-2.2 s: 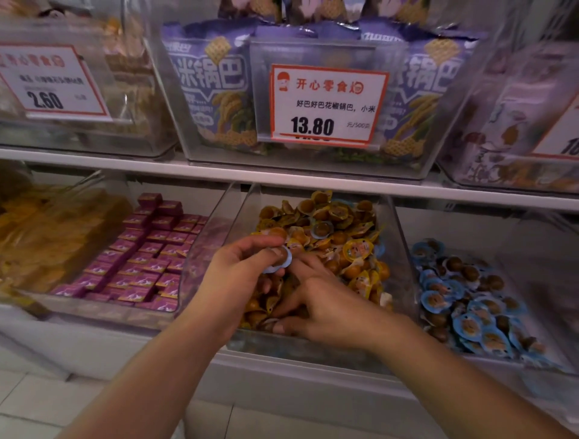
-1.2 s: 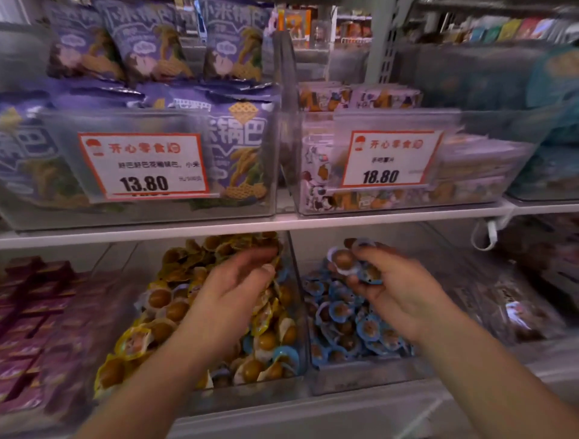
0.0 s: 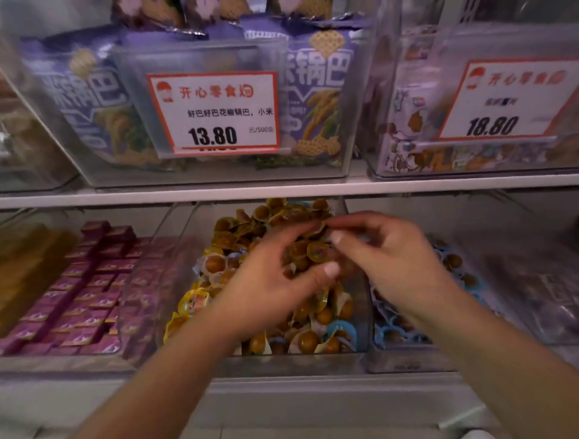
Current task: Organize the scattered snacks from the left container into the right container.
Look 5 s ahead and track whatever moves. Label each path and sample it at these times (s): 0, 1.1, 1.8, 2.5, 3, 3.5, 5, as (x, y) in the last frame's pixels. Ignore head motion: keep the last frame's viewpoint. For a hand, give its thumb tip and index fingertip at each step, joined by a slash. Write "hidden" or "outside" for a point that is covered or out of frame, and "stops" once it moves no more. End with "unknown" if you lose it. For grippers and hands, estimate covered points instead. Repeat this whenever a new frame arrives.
blue-wrapped quail egg snacks: hidden hidden hidden (274, 221) (344, 255) (457, 246) hidden
left hand: (334, 263)/(326, 222) (288, 232)/(285, 221) (301, 233)/(288, 228) (282, 213)/(297, 210) (351, 249)/(356, 214) (483, 268)/(489, 229) (273, 257)/(269, 254)
right hand: (333, 231)/(329, 222) (357, 233)/(347, 227) (357, 233)/(346, 228) (353, 225)/(345, 216) (332, 243)/(312, 253) (412, 254)/(407, 237) (325, 264)/(306, 254)

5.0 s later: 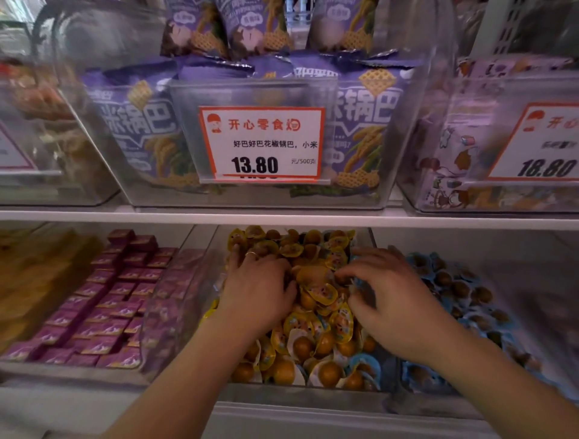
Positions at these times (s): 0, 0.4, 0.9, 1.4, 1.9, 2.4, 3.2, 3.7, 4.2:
blue-wrapped quail egg snacks: hidden hidden hidden hidden (269, 286) (266, 274) (260, 280) (259, 316) (464, 318)
left hand: (295, 279)/(290, 275) (253, 293)/(263, 281) (183, 291)/(192, 285) (220, 304)/(232, 298) (156, 299)/(163, 287) (163, 297)/(167, 284) (184, 310)/(195, 280) (233, 292)/(222, 256) (329, 351)/(335, 296)
right hand: (350, 292)/(331, 280) (254, 251)/(252, 246) (263, 265)/(269, 259) (316, 262)/(314, 249) (264, 307)/(259, 286) (254, 285)/(240, 252) (235, 298)/(242, 283) (243, 287)/(222, 289) (420, 292)/(418, 290)

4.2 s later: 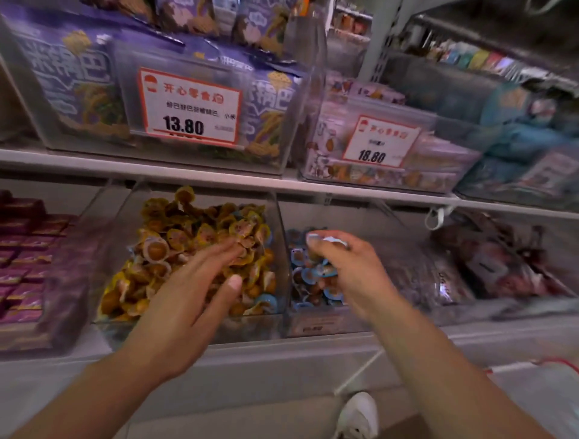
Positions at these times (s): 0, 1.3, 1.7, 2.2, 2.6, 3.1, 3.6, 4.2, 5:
blue-wrapped quail egg snack: hidden hidden (153, 260) (106, 247) (46, 230) (8, 231) (32, 241) (37, 241) (113, 244)
left hand: (237, 277)/(244, 242) (66, 252)/(91, 239) (72, 247)/(97, 238) (146, 268)/(141, 217) (86, 232)/(46, 222) (43, 226)/(20, 212) (63, 233)/(46, 225) (70, 233)/(53, 224) (139, 247)/(128, 227)
right hand: (305, 240)/(304, 240) (190, 253)/(193, 245) (146, 267)/(140, 251) (126, 237)/(129, 219) (105, 311)/(114, 300) (141, 261)/(144, 231) (108, 312)/(123, 321) (120, 357)/(126, 339) (191, 221)/(184, 224)

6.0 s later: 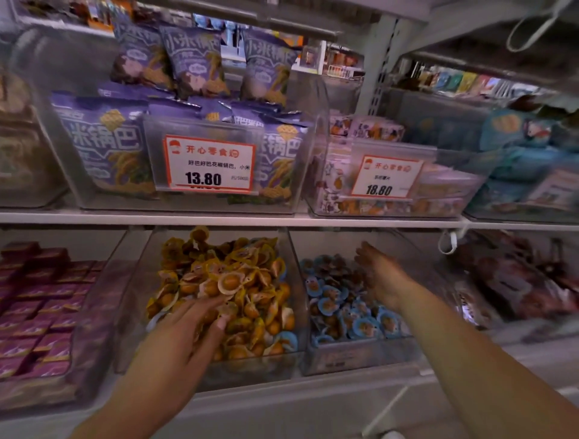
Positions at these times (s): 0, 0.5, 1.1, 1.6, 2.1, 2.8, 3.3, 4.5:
blue-wrapped quail egg snack: hidden hidden hidden hidden hidden (189, 291) (189, 305) (85, 290)
left hand: (225, 319)/(229, 298) (114, 302)/(136, 280) (118, 331)/(144, 305) (120, 326)/(147, 303) (130, 326)/(154, 306) (201, 298)/(197, 274) (215, 302)/(205, 277) (78, 284)/(95, 267)
right hand: (360, 242)/(347, 254) (195, 314)/(177, 307) (183, 319)/(158, 296) (169, 325)/(153, 309) (176, 324)/(159, 302) (190, 304)/(192, 286) (206, 273)/(197, 268) (196, 318)/(176, 300)

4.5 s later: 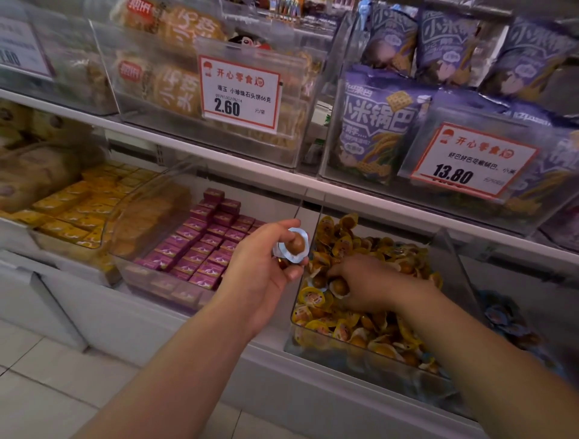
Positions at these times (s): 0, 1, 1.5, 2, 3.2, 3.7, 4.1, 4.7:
blue-wrapped quail egg snack: (293, 245) (310, 248) (317, 253) (375, 263) hidden hidden hidden hidden
blue-wrapped quail egg snack: hidden hidden (355, 263) (392, 276) hidden hidden hidden hidden
left hand: (291, 239)/(302, 228) (314, 243)/(320, 230) (321, 247)/(325, 232) (377, 267)/(379, 227) (434, 354)/(440, 315) (353, 289)/(356, 283) (412, 334)/(411, 327) (449, 350)/(443, 307)
right hand: (339, 299)/(322, 276) (321, 296)/(309, 270) (330, 264)/(332, 254) (393, 244)/(364, 247) (510, 307)/(492, 296) (417, 383)/(422, 356) (440, 369)/(424, 344) (463, 291)/(459, 270)

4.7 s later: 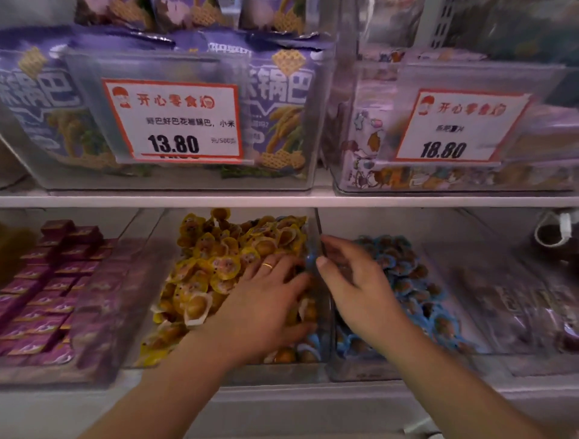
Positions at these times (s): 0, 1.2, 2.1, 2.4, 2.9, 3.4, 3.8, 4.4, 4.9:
blue-wrapped quail egg snacks: hidden (298, 307) (290, 290) (248, 260) (241, 277) (245, 271) (258, 286) (297, 261) hidden
left hand: (316, 324)/(314, 277) (302, 332)/(309, 270) (295, 298)/(304, 277) (266, 245)/(280, 252) (244, 244)/(264, 255) (239, 237)/(254, 244) (273, 282)/(269, 239) (288, 287)/(290, 219) (244, 342)/(245, 338)
right hand: (317, 258)/(315, 235) (325, 262)/(321, 235) (322, 262)/(319, 236) (316, 242)/(307, 219) (269, 264)/(249, 266) (272, 249)/(238, 257) (272, 236)/(235, 244) (291, 247)/(287, 238) (349, 253)/(333, 237)

